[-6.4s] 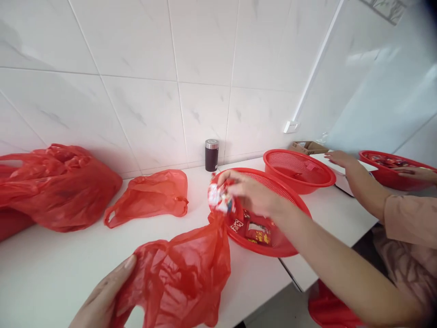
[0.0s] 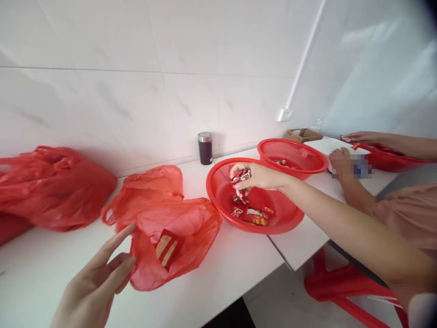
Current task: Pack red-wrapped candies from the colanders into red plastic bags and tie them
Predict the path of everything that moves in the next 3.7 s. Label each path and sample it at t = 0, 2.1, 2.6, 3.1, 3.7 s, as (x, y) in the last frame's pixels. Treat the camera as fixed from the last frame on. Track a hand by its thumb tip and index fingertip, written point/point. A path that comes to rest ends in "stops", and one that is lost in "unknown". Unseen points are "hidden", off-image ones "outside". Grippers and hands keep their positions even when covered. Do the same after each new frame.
red plastic bag: (174, 241) (101, 317) (148, 291) (141, 309) (139, 291)
left hand: (133, 255)/(131, 229) (98, 263)/(122, 216) unknown
right hand: (233, 191)/(229, 183) (21, 251)/outside (127, 252)/(122, 239) (133, 242)/(120, 226) (164, 238)/(173, 252)

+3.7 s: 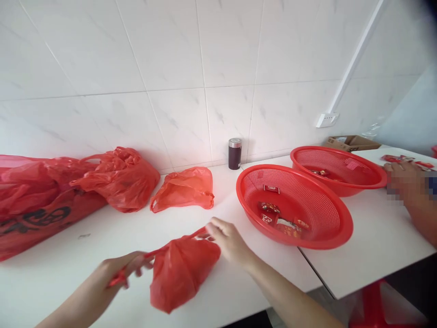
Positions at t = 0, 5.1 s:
red plastic bag: (183, 269) outside
red plastic bag: (184, 190) (179, 271)
left hand: (143, 269)/(157, 269) (130, 231)/(132, 200)
right hand: (204, 229)/(210, 243) (218, 180)/(217, 171)

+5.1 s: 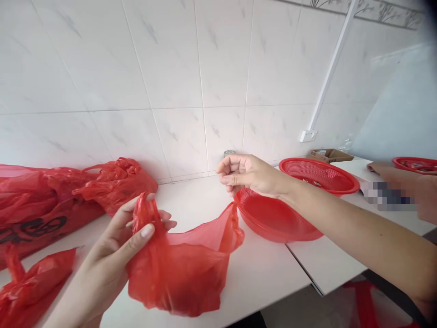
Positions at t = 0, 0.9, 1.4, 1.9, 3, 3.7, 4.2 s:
red plastic bag: (183, 269) (190, 253) (148, 277) (183, 271) (181, 255) (175, 260) (34, 254)
left hand: (155, 219)/(151, 199) (208, 215)/(200, 221) (176, 224)/(175, 245) (161, 232)/(174, 223) (168, 240)/(165, 246) (151, 239)/(150, 231) (16, 242)/(21, 241)
right hand: (220, 181)/(219, 175) (156, 205)/(163, 189) (166, 265)/(174, 259) (170, 227)/(166, 233) (199, 229)/(200, 233) (205, 222)/(208, 231) (204, 223)/(206, 223)

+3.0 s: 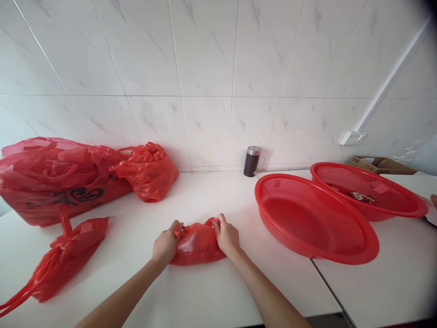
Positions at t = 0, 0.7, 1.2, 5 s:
red plastic bag: (197, 244) (191, 248) (69, 219) (90, 221)
red bag stuffed with bags: (149, 172) (149, 172) (149, 172) (161, 170)
left hand: (185, 227)/(182, 232) (171, 224)/(170, 215) (66, 205)/(70, 205) (159, 174)/(153, 165)
right hand: (216, 222)/(217, 226) (223, 216)/(225, 226) (222, 217)/(223, 217) unknown

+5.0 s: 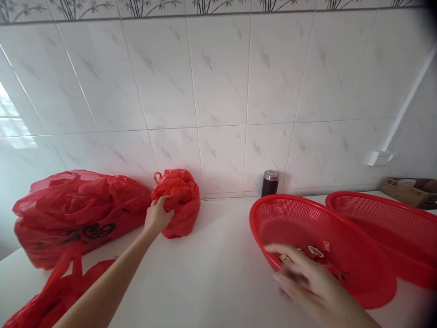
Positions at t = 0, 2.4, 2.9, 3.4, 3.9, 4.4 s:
red bag stuffed with bags: (178, 202) (197, 219) (178, 206) stops
bunch of crumpled red bags: hidden hidden (215, 184) (215, 201) stops
red plastic bag: hidden hidden hidden (246, 166) (262, 270) outside
left hand: (175, 206)/(168, 196) (192, 222)/(190, 216) (169, 206)/(167, 208) (181, 202)/(172, 194) (210, 254)/(209, 263) (245, 295)/(234, 295)

